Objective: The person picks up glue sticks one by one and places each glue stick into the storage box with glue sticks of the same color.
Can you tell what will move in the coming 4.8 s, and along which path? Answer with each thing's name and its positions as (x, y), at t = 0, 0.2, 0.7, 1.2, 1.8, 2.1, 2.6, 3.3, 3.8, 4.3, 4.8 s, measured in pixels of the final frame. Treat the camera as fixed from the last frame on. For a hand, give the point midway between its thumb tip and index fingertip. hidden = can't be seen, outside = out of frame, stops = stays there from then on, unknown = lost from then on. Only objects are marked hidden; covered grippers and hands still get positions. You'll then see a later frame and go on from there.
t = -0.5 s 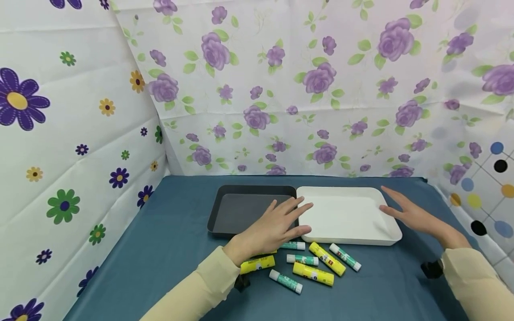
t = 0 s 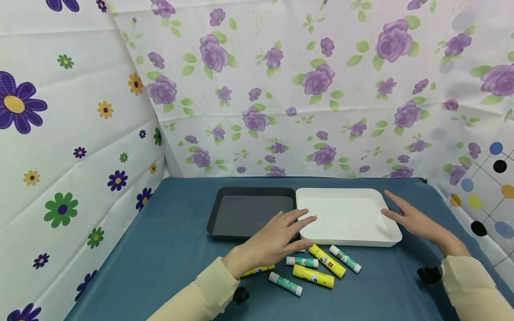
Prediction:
left hand: (309, 228) (309, 234) (307, 251) (305, 260) (303, 267) (302, 269) (297, 272) (290, 282) (288, 284) (286, 285) unknown
right hand: (377, 199) (376, 198) (378, 203) (383, 208) (383, 212) (383, 212) (383, 214) stops

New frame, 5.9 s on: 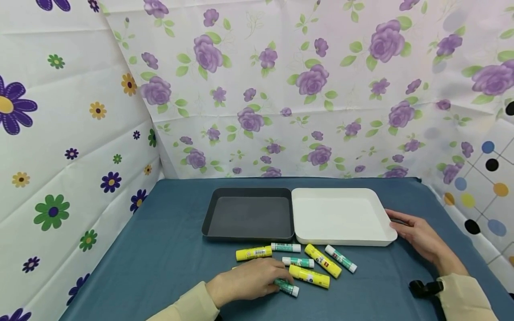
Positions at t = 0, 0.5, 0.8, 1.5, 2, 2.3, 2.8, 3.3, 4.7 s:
green and white glue stick: (284, 286) (285, 283) (285, 276) (284, 267) (284, 259) (282, 252) (275, 229) (272, 220) (256, 196)
left hand: (282, 286) (284, 283) (283, 277) (282, 267) (283, 260) (281, 250) (274, 229) (270, 219) (256, 196)

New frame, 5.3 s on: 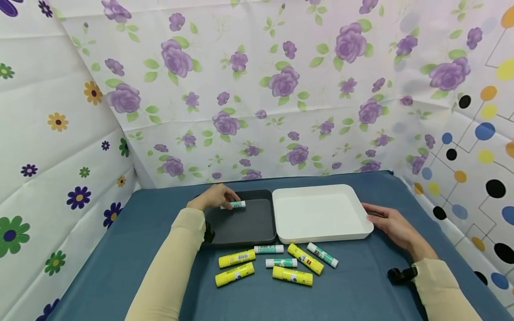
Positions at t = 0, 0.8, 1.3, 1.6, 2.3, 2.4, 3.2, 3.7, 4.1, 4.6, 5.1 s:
left hand: (233, 203) (234, 207) (234, 206) (233, 205) (233, 205) (233, 205) (233, 202) (235, 202) (239, 207) (243, 217) (240, 226)

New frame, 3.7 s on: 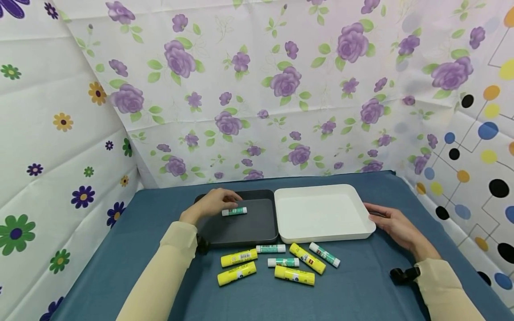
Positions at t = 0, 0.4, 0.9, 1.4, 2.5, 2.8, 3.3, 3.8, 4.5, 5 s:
yellow glue stick: (237, 273) (237, 273) (237, 273) (237, 273) (237, 273) (237, 273) (239, 273) (240, 276) (243, 272) (245, 262)
left hand: (237, 201) (241, 206) (245, 216) (242, 226) (241, 253) (241, 259) (242, 267) (246, 272) (248, 267) (249, 258)

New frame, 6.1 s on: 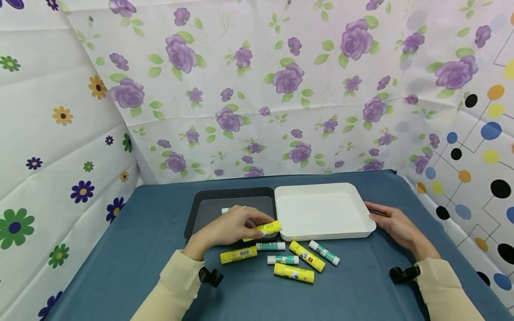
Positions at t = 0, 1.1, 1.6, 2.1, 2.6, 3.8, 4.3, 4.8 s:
yellow glue stick: (263, 231) (282, 208) (293, 201) (303, 199) stops
left hand: (266, 226) (285, 204) (296, 198) (305, 195) stops

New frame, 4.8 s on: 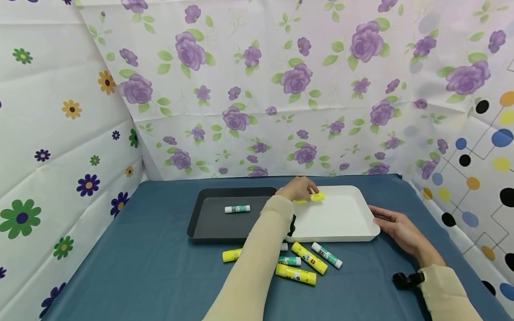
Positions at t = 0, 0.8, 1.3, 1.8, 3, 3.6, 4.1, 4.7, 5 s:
left hand: (310, 196) (309, 196) (307, 193) (307, 189) (285, 218) (268, 234) (259, 236) (243, 242) (239, 245)

